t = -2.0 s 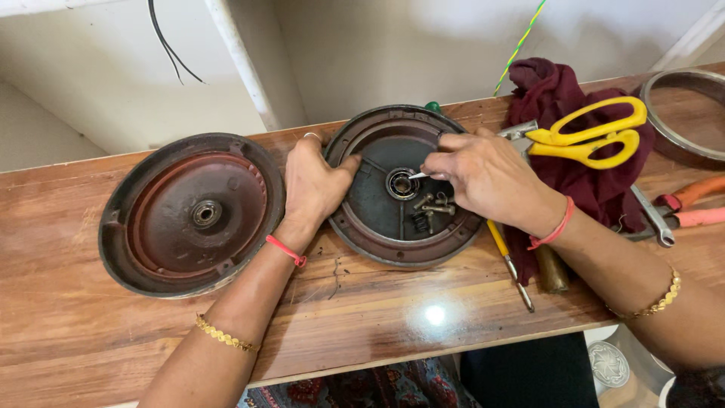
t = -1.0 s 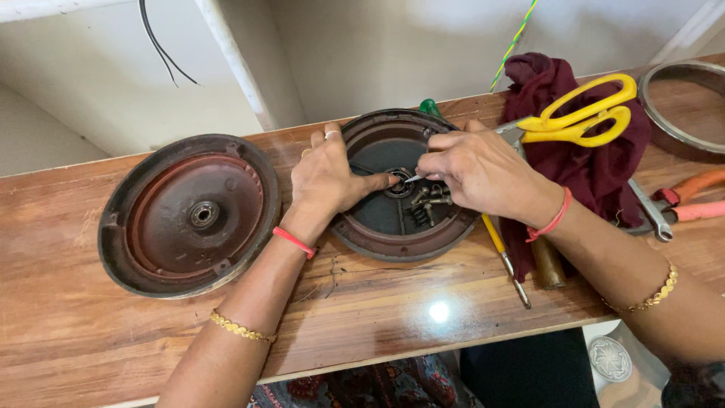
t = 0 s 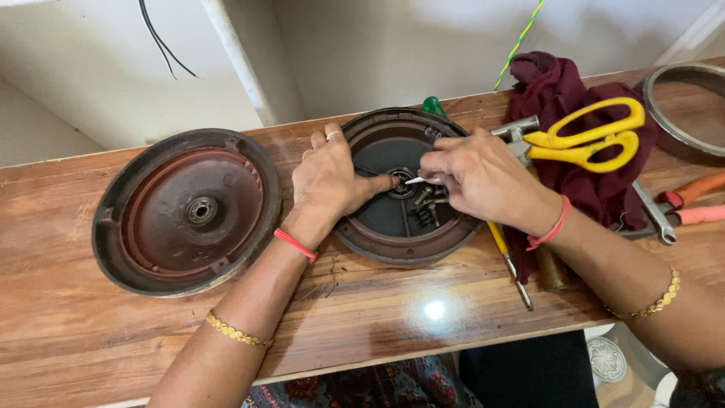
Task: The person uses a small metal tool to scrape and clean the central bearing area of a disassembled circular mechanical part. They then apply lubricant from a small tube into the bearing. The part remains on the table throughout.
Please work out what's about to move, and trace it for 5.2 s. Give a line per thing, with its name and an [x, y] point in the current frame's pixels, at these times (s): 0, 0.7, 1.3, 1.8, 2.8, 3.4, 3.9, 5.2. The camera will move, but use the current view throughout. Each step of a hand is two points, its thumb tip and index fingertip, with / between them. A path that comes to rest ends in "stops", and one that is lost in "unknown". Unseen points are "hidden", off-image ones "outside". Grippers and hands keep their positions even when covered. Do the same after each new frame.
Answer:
yellow-handled scissors: [539, 144] [541, 143] [535, 137] [538, 150] [549, 145] [533, 111] [531, 104] [511, 97]
right hand: [447, 182]/[432, 176] [448, 187]/[435, 182] [450, 190]/[434, 184] [439, 176]/[429, 173] [454, 185]/[443, 178] [440, 178]/[417, 176] [442, 174]/[418, 168] [445, 173]/[433, 177]

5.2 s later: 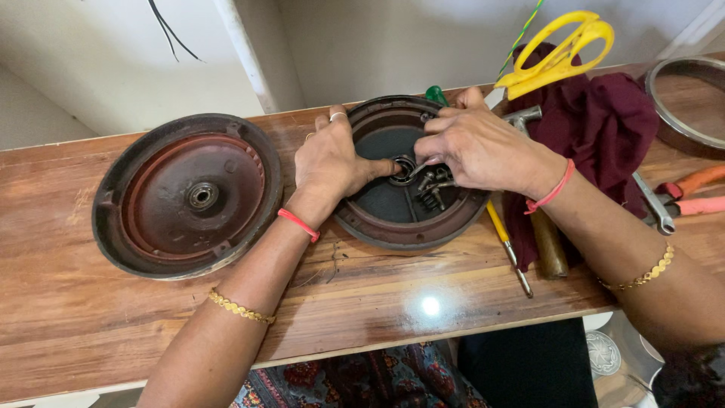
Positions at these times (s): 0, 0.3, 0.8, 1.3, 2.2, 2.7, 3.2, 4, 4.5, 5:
round dark metal housing with ribs and central bearing: [404, 172] [405, 172] [405, 173] [405, 175] [404, 174] [407, 176] [394, 151] [400, 154] [402, 154] [408, 160]
yellow-handled scissors: [515, 84] [520, 101] [525, 80] [514, 80] [522, 118] [613, 159] [605, 151] stops
left hand: [397, 175]/[336, 117] [396, 174]/[334, 113] [398, 173]/[339, 109] [400, 175]/[350, 111] [387, 152]/[346, 113] [358, 155]/[349, 120] [336, 138]/[327, 99] [343, 149]/[346, 103] [347, 149]/[350, 102] [351, 150]/[355, 109]
right hand: [447, 161]/[435, 166] [444, 158]/[429, 161] [454, 165]/[430, 158] [449, 168]/[420, 171] [445, 175]/[421, 175] [518, 108]/[520, 96] [424, 169]/[438, 100] [424, 200]/[428, 147] [413, 185]/[401, 160] [403, 191]/[404, 166]

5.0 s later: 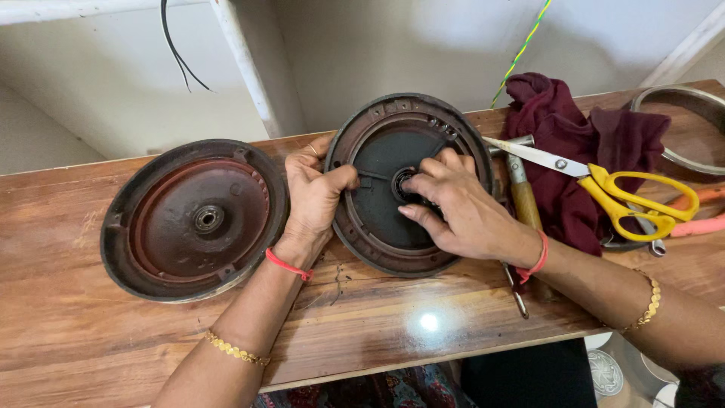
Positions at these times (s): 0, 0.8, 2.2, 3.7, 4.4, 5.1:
left hand: [354, 176]/[357, 137] [350, 170]/[356, 152] [362, 177]/[372, 172] [358, 193]/[363, 184] [360, 196]/[368, 174] [360, 195]/[359, 165]
right hand: [403, 215]/[405, 190] [405, 214]/[410, 193] [411, 208]/[418, 191] [456, 193]/[418, 200] [464, 189]/[412, 192] [487, 152]/[440, 149]

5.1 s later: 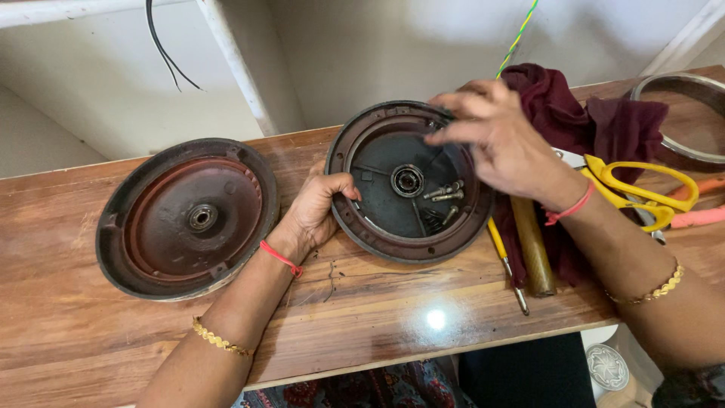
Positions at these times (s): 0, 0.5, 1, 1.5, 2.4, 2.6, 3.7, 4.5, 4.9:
yellow-handled scissors: [589, 167] [595, 173] [543, 148] [538, 158] [528, 153] [523, 136] [541, 181] [541, 183] [536, 198]
left hand: [351, 191]/[350, 161] [352, 192]/[359, 168] [352, 189]/[356, 168] [354, 189]/[359, 172] [353, 191]/[357, 177] [352, 192]/[359, 174] [354, 189]/[358, 179] stops
right hand: [477, 146]/[430, 144] [505, 151]/[501, 123] [450, 171]/[432, 159] [446, 181]/[434, 172] [437, 196]/[426, 176] [438, 192]/[429, 178] [444, 175]/[438, 162] [443, 183]/[443, 177] [435, 188]/[437, 175]

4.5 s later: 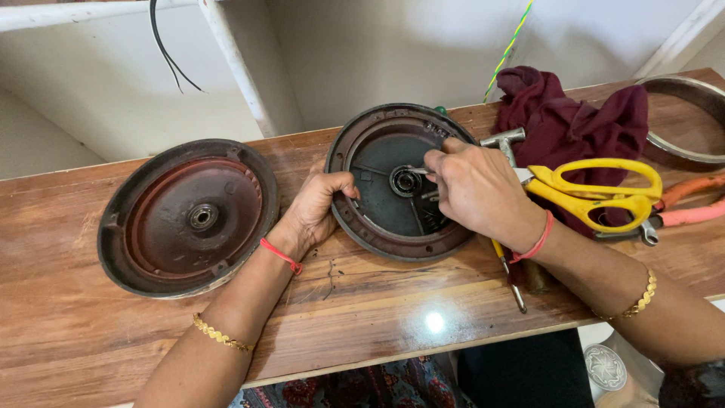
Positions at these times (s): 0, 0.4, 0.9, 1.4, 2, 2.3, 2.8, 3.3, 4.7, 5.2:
yellow-handled scissors: [537, 180] [532, 195] [527, 162] [522, 133] [516, 125] [526, 136] [576, 176] stops
small red and yellow lubricant bottle: hidden hidden hidden hidden [2, 213] [2, 213] [2, 213] [2, 213] [31, 139] [418, 129]
left hand: [351, 189]/[357, 174] [353, 191]/[356, 179] [351, 192]/[358, 171] [353, 193]/[363, 165] [352, 191]/[360, 163] [351, 191]/[358, 172] [356, 173]/[354, 160] [376, 184]/[345, 157] [34, 140]/[17, 128] [388, 148]/[346, 110]
right hand: [441, 181]/[441, 175] [434, 187]/[436, 174] [435, 185]/[427, 175] [438, 185]/[427, 179] [437, 180]/[426, 174] [450, 192]/[431, 186] [495, 149]/[491, 132] [454, 143]/[459, 124] [433, 141]/[446, 108] [435, 145]/[434, 110]

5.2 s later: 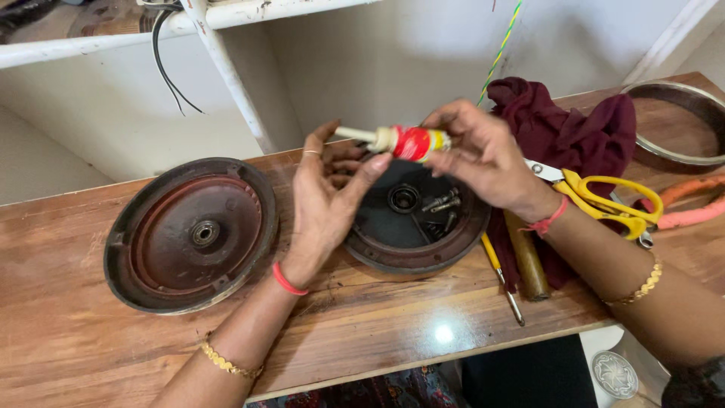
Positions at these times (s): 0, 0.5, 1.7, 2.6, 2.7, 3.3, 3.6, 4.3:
small red and yellow lubricant bottle: [409, 143] [446, 137] [424, 157] [432, 163] [434, 161] [437, 162] [429, 156] [422, 167]
left hand: [383, 161]/[341, 125] [360, 188]/[329, 181] [358, 189]/[345, 166] stops
right hand: [428, 157]/[426, 123] [450, 123]/[451, 104] [418, 160]/[429, 128] [423, 171]/[430, 134] [426, 167]/[432, 134] [428, 170]/[432, 134] [424, 163]/[431, 129] [414, 176]/[420, 137]

